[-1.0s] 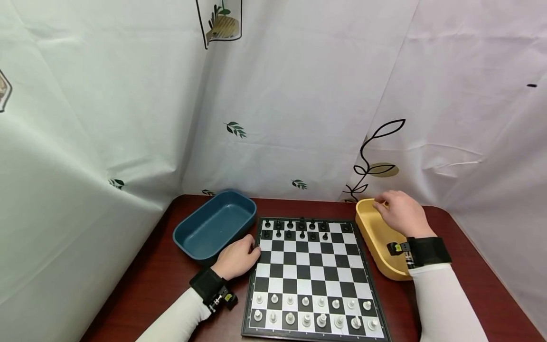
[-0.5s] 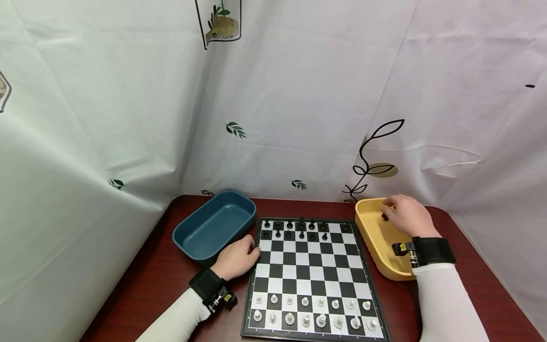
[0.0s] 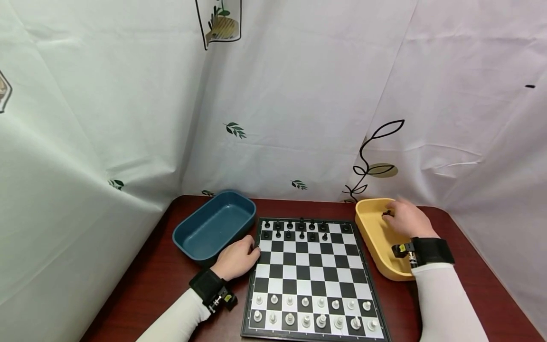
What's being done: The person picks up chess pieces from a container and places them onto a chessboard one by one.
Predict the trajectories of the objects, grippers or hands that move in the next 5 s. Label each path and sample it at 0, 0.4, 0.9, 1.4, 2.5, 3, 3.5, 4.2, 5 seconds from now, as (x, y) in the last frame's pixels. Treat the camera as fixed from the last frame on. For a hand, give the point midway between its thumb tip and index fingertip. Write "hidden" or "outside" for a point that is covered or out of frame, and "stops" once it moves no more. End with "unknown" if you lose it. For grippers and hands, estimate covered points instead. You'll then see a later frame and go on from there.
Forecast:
right hand: (390, 213) (390, 217) (388, 225) (388, 224) (389, 226) (391, 233) (394, 225) (383, 208) (360, 206)

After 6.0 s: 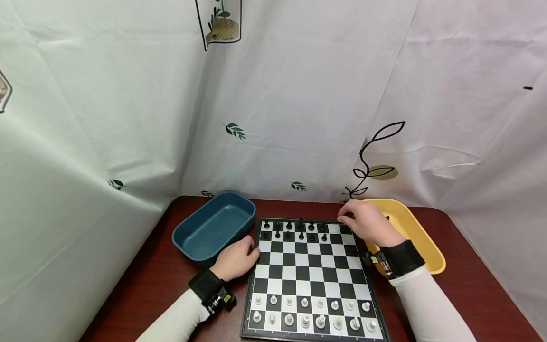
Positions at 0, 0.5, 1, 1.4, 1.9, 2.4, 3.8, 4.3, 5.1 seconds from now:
right hand: (342, 219) (338, 223) (336, 227) (335, 228) (334, 227) (340, 220) (386, 209) (386, 216) (386, 230)

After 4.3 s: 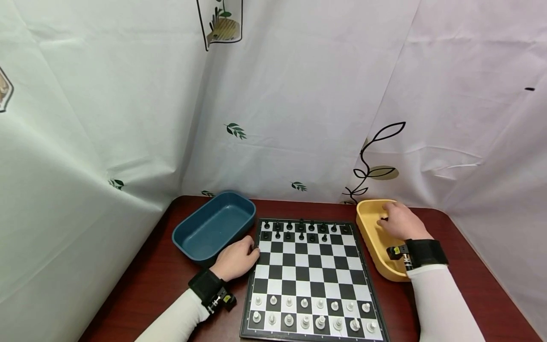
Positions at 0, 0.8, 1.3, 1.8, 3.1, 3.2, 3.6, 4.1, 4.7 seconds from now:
right hand: (386, 217) (387, 230) (388, 234) (392, 234) (389, 216) (388, 216) (387, 212) (380, 205) (368, 203)

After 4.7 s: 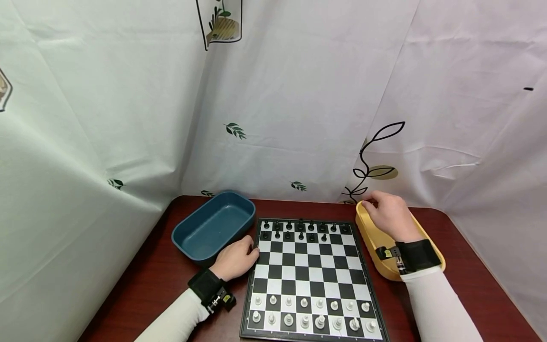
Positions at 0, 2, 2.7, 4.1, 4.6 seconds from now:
right hand: (367, 203) (337, 239) (339, 236) (381, 211) (383, 218)

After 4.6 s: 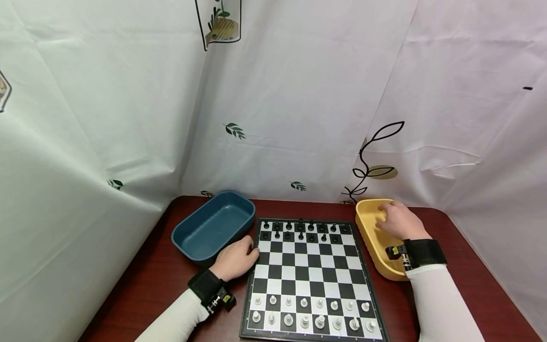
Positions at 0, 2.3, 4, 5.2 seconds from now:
right hand: (383, 218) (393, 236) (377, 217) (350, 222)

